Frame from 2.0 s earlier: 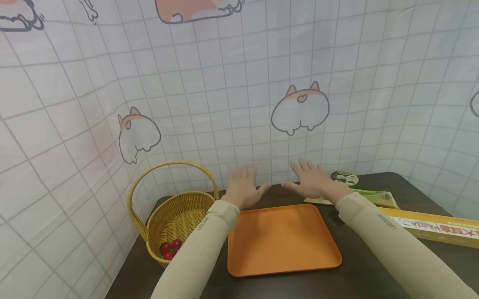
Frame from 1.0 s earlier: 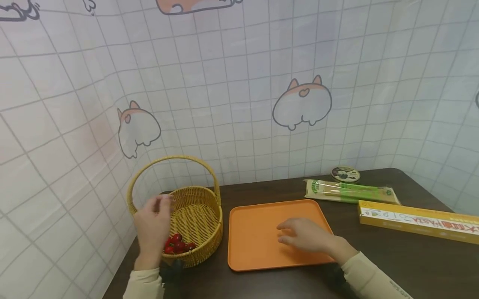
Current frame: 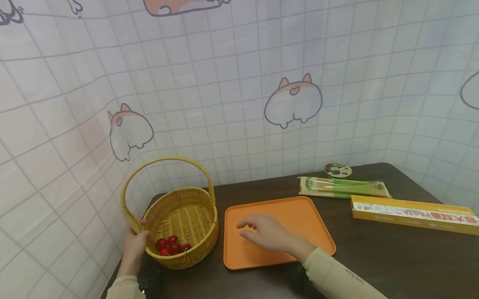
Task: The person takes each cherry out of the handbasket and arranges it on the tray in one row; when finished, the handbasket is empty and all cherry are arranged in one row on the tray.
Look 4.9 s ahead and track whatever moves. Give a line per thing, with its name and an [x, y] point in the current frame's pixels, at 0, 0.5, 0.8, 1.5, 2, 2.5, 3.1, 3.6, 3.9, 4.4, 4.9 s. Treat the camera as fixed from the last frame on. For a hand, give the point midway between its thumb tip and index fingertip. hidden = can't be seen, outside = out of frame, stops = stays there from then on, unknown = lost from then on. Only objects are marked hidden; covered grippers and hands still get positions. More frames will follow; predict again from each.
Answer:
dark red cherry: [175, 248] [175, 248] [175, 248] [175, 248] [175, 248] [180, 244] [202, 224] [232, 206] [241, 206] [244, 218] [246, 222]
right hand: [238, 227] [196, 225] [189, 227] [181, 244] [187, 244] [190, 243] [202, 226] [230, 208] [239, 208] [242, 217] [244, 220]

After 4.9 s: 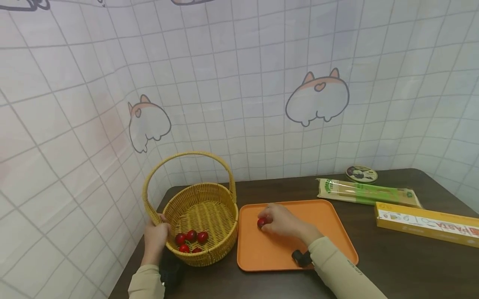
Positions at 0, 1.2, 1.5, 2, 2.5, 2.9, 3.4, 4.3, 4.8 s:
red cherry: [203, 238] [203, 238] [203, 238] [203, 238] [203, 238] [203, 238] [203, 239] [209, 229] [225, 227]
right hand: [259, 220] [257, 220] [250, 216] [215, 229] [200, 234] [198, 238] [202, 240] [205, 228] [221, 226]

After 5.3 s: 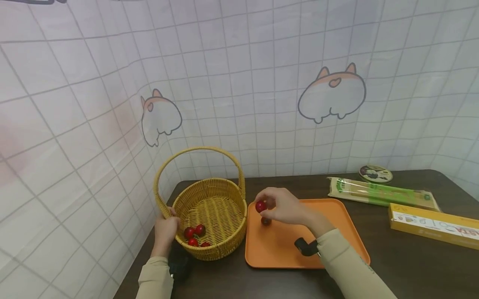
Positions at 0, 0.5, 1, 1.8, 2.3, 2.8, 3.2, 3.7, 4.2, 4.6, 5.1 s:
red cherry: [261, 207] [278, 206] [280, 215] [278, 220] stops
right hand: [257, 206] [274, 206] [276, 213] [274, 218] [273, 218] [272, 214] [265, 202] [229, 215] [202, 229] [197, 237] [196, 239]

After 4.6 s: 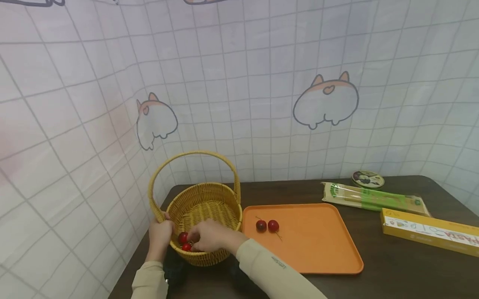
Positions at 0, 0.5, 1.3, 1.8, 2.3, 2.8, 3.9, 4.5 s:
red cherry: hidden hidden [197, 247] [211, 229] [241, 219] [275, 214] [290, 222] [287, 225]
right hand: [192, 241] [190, 244] [198, 245] [207, 228] [238, 219] [270, 213] [286, 221] [283, 223]

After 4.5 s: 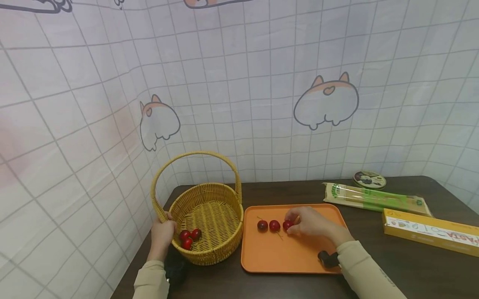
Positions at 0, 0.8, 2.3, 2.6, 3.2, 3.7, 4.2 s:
right hand: [284, 223] [285, 219] [209, 230] [198, 233] [190, 230] [198, 233] [200, 229]

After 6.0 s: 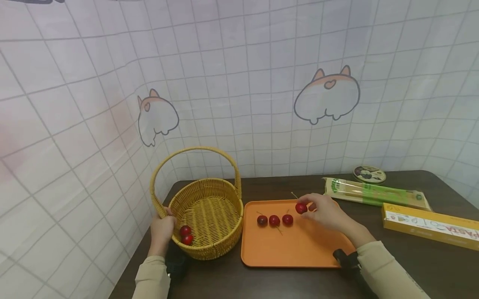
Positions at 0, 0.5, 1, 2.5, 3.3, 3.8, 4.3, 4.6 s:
red cherry: [301, 208] [306, 213] [304, 216] [301, 220] stops
right hand: [297, 207] [302, 213] [300, 215] [296, 218] [291, 207] [239, 216] [206, 224] [196, 228]

